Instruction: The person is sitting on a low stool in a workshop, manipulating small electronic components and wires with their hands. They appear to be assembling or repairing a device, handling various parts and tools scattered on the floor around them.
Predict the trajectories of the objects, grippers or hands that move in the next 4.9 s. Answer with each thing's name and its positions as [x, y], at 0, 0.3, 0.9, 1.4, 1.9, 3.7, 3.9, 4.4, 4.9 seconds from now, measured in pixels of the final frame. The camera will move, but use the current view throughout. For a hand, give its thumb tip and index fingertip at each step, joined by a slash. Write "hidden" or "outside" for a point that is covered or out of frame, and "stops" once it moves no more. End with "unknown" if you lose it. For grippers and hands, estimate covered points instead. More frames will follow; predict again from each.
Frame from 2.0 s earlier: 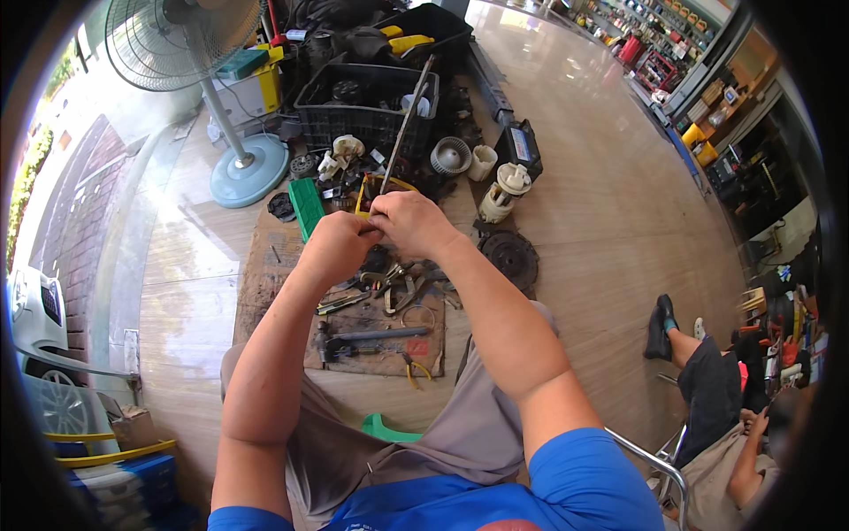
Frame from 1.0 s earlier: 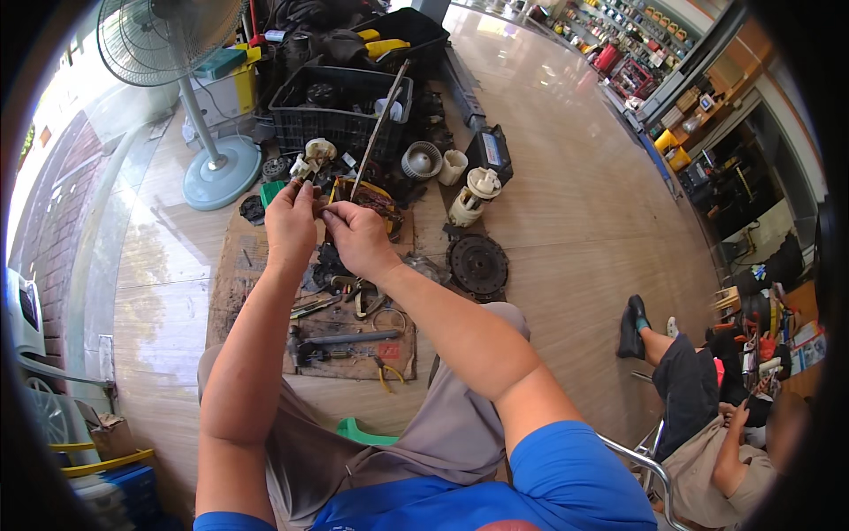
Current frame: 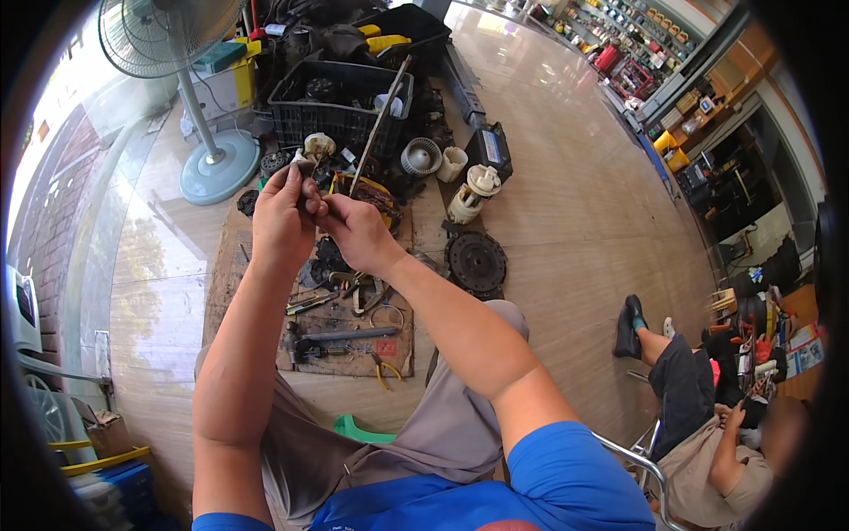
small dark component with copper winding: [301, 174] [310, 173] [309, 178] [306, 184] [355, 228] [317, 169] [329, 173] [321, 172] [320, 169]
small bundle of thin copper wire: [320, 206] [328, 216] [330, 233] [327, 237] hidden [334, 216] [335, 217] [336, 213] [336, 208]
left hand: [292, 165]/[309, 164] [303, 173]/[318, 172] [298, 173]/[312, 170] [302, 173]/[319, 180] [357, 233]/[355, 235] [311, 168]/[325, 166] [319, 170]/[335, 171] [309, 168]/[326, 167] [309, 168]/[327, 164]
right hand: [316, 215]/[316, 208] [316, 215]/[315, 191] [319, 205]/[310, 201] [332, 244]/[329, 244] [361, 224]/[361, 222] [336, 216]/[332, 224] [333, 213]/[329, 214] stops

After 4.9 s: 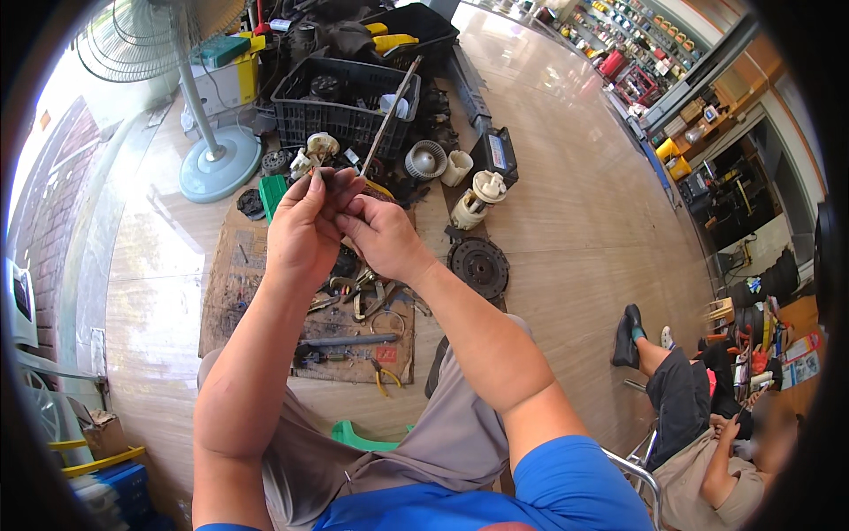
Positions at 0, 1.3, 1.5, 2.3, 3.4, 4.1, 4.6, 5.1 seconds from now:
small dark component with copper winding: [325, 178] [290, 176] [297, 177] [355, 251] [329, 196] [318, 175] [333, 178] [304, 170]
small bundle of thin copper wire: [341, 218] [330, 218] [330, 221] hidden [340, 213] [345, 216] [358, 233] [344, 224]
left hand: [314, 176]/[333, 172] [279, 171]/[293, 167] [286, 170]/[302, 167] [358, 266]/[359, 263] [322, 195]/[336, 189] [307, 171]/[317, 167] [327, 176]/[340, 174] [298, 169]/[312, 164]
right hand: [339, 219]/[340, 224] [336, 224]/[333, 218] [339, 232]/[332, 224] [358, 242]/[362, 239] [341, 217]/[342, 218] [344, 221]/[343, 220] [348, 217]/[347, 221] [338, 210]/[327, 212]

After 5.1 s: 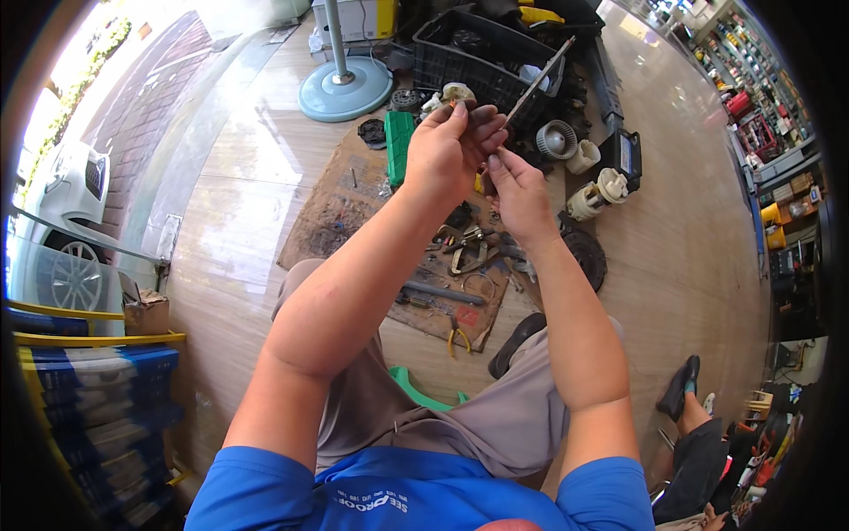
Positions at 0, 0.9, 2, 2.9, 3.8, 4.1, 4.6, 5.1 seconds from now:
small dark component with copper winding: [463, 108] [486, 182] [449, 111] [363, 88] [319, 86] [335, 102] [246, 101] [186, 140]
small bundle of thin copper wire: [490, 173] [502, 174] [552, 150] [517, 241] hidden hidden [459, 275] [586, 278]
left hand: [457, 105]/[472, 104] [489, 197]/[493, 197] [440, 97]/[444, 97] [346, 71]/[358, 77] [305, 74]/[313, 78] [327, 74]/[333, 78] [222, 89]/[223, 90] [184, 138]/[184, 138]
right hand: [488, 157]/[474, 156] [509, 176]/[513, 176] [559, 149]/[547, 145] [521, 244]/[519, 241] [471, 286]/[486, 262] [461, 300]/[467, 256] [459, 275]/[460, 284] [587, 276]/[581, 279]

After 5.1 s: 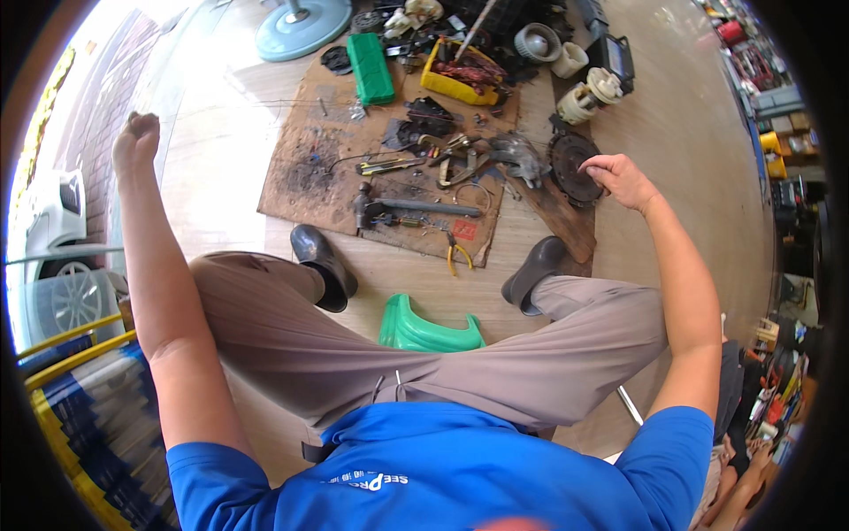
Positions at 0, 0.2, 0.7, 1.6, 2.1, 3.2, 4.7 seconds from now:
small dark component with copper winding: [135, 119] [150, 118] [118, 114] [153, 84] [156, 86] hidden outside
small bundle of thin copper wire: [588, 174] [615, 206] [601, 217] hidden hidden hidden [441, 45]
left hand: [133, 118]/[132, 119] [149, 112]/[146, 115] [113, 111]/[111, 111] [149, 91]/[152, 86] [149, 94]/[152, 88] [124, 154]/[126, 148] outside
right hand: [588, 172]/[582, 175] [611, 200]/[606, 202] [606, 215]/[599, 214] [505, 227]/[509, 224] [507, 217]/[511, 219] [699, 295]/[696, 305] [449, 31]/[441, 53]

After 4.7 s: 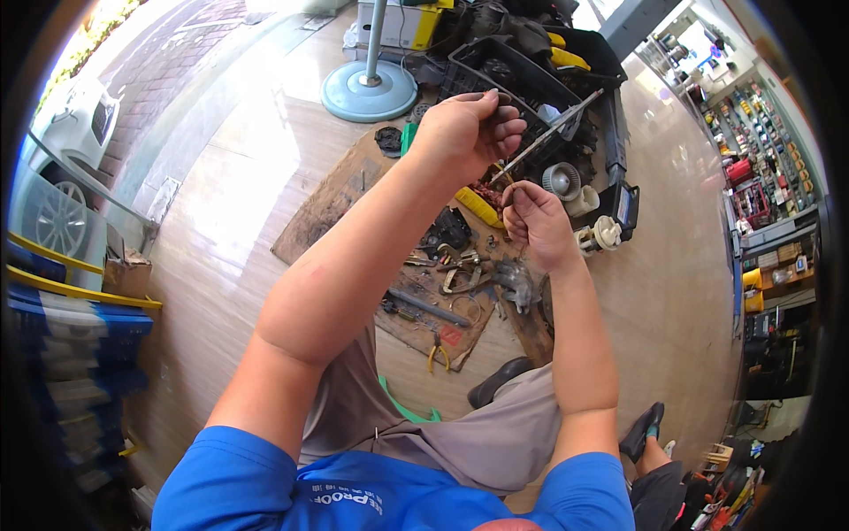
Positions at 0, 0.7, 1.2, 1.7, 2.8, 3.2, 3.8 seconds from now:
small dark component with copper winding: [499, 104] [536, 192] [535, 175] [524, 150] [386, 99] [540, 174] [545, 167]
small bundle of thin copper wire: [508, 196] [552, 204] [553, 186] [522, 198] [554, 308] [549, 285] [536, 236]
left hand: [488, 92]/[501, 100] [542, 206]/[538, 209] [539, 179]/[539, 179] [525, 143]/[533, 146] [378, 69]/[390, 80] [537, 168]/[547, 174] [541, 161]/[551, 165]
right hand: [519, 188]/[505, 202] [556, 194]/[543, 211] [560, 188]/[549, 192] [524, 189]/[511, 200] [557, 307]/[552, 317] [550, 297]/[565, 255] [537, 232]/[528, 233]

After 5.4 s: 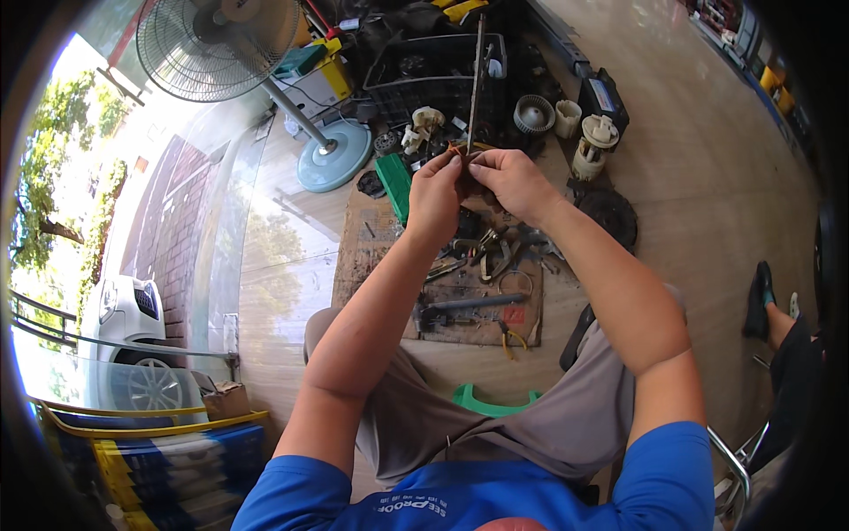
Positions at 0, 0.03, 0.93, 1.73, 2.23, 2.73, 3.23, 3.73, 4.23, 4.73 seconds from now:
small dark component with copper winding: [460, 157] [459, 156] [451, 147] [455, 141] [452, 138] [426, 128] [415, 126] [477, 192] [456, 160] [433, 140]
small bundle of thin copper wire: [474, 177] [474, 176] [469, 193] [467, 178] [463, 178] [460, 175] [460, 179] [482, 179] [469, 170] [464, 184]
left hand: [459, 155]/[473, 152] [458, 154]/[472, 151] [444, 150]/[450, 140] [456, 145]/[464, 133] [450, 142]/[457, 130] [422, 134]/[429, 121] [414, 132]/[422, 120] [484, 209]/[493, 201] [456, 163]/[464, 153] [431, 141]/[440, 133]
right hand: [471, 168]/[468, 180] [470, 168]/[467, 179] [461, 186]/[464, 185] [461, 172]/[456, 156] [458, 173]/[455, 163] [457, 167]/[455, 166] [461, 180]/[460, 187] [484, 181]/[491, 176] [473, 174]/[469, 178] [462, 187]/[464, 195]

